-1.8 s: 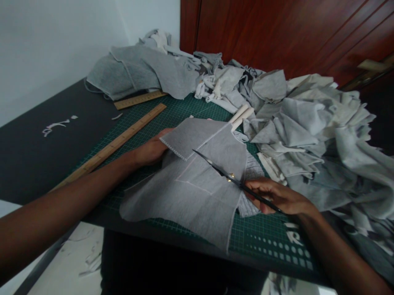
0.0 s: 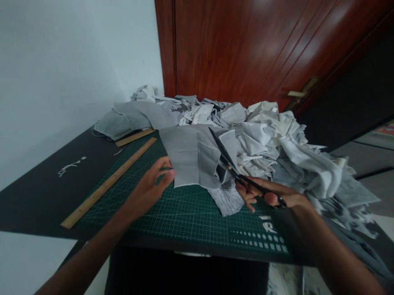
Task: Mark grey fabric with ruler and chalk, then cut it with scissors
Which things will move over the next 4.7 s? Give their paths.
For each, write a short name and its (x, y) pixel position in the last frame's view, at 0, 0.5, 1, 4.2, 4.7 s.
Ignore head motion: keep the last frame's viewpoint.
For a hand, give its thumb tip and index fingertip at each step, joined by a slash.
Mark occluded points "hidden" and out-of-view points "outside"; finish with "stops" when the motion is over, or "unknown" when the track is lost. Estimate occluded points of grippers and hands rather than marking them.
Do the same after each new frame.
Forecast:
grey chalk-marked fabric piece: (197, 156) (190, 148) hidden (180, 191) (179, 190)
black tailor's scissors: (234, 171) (228, 171) (224, 171) hidden hidden
left hand: (174, 167)/(176, 162) (175, 136)/(173, 145) unknown
right hand: (279, 207)/(247, 198) (270, 213)/(239, 200) (262, 205)/(233, 197) unknown

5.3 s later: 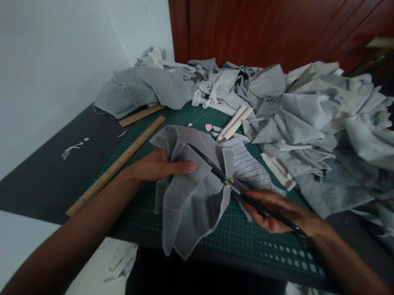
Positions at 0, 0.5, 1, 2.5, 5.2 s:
grey chalk-marked fabric piece: (190, 187) (189, 183) (189, 182) (190, 191) (191, 205)
left hand: (196, 167)/(198, 155) (195, 151)/(192, 155) (194, 155)/(188, 151) (194, 152)/(192, 148) (207, 180)/(198, 174)
right hand: (263, 219)/(242, 214) (261, 221)/(248, 216) (260, 215)/(254, 217) (265, 225)/(256, 216) (268, 231)/(254, 221)

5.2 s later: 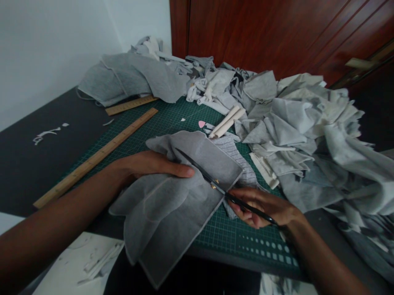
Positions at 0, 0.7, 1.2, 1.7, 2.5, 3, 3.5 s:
grey chalk-marked fabric piece: (177, 199) (172, 198) (173, 188) (174, 192) stops
black tailor's scissors: (216, 185) (216, 182) (215, 180) (214, 179) stops
left hand: (195, 175)/(187, 169) (192, 163)/(187, 160) (176, 135)/(180, 133) (185, 141)/(183, 141) (190, 148)/(185, 144) (186, 150)/(182, 142) (181, 150)/(178, 136)
right hand: (250, 225)/(239, 216) (248, 212)/(236, 213) (248, 218)/(239, 212) (246, 218)/(235, 213) (247, 221)/(234, 213) (243, 218)/(232, 215) (244, 218)/(233, 215)

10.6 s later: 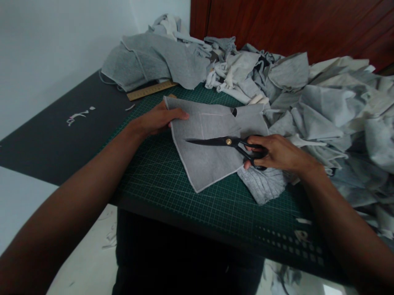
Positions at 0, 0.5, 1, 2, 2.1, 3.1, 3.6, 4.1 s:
grey chalk-marked fabric piece: (212, 137) (213, 137) (216, 139) (219, 135) (219, 135) (223, 133) stops
black tailor's scissors: (230, 142) (230, 142) (234, 143) (229, 151) (228, 152) (227, 147) (229, 148) (231, 148)
left hand: (188, 117)/(180, 110) (188, 117)/(181, 115) (191, 116)/(192, 110) (195, 112)/(196, 100) (196, 111)/(196, 100) (202, 115)/(203, 102) (206, 120)/(207, 103) (207, 124)/(208, 104)
right hand: (247, 160)/(251, 153) (248, 160)/(250, 153) (246, 174)/(254, 163) (250, 182)/(232, 190) (246, 183)/(231, 191) (235, 178)/(232, 192) (235, 181)/(224, 189) (237, 181)/(224, 188)

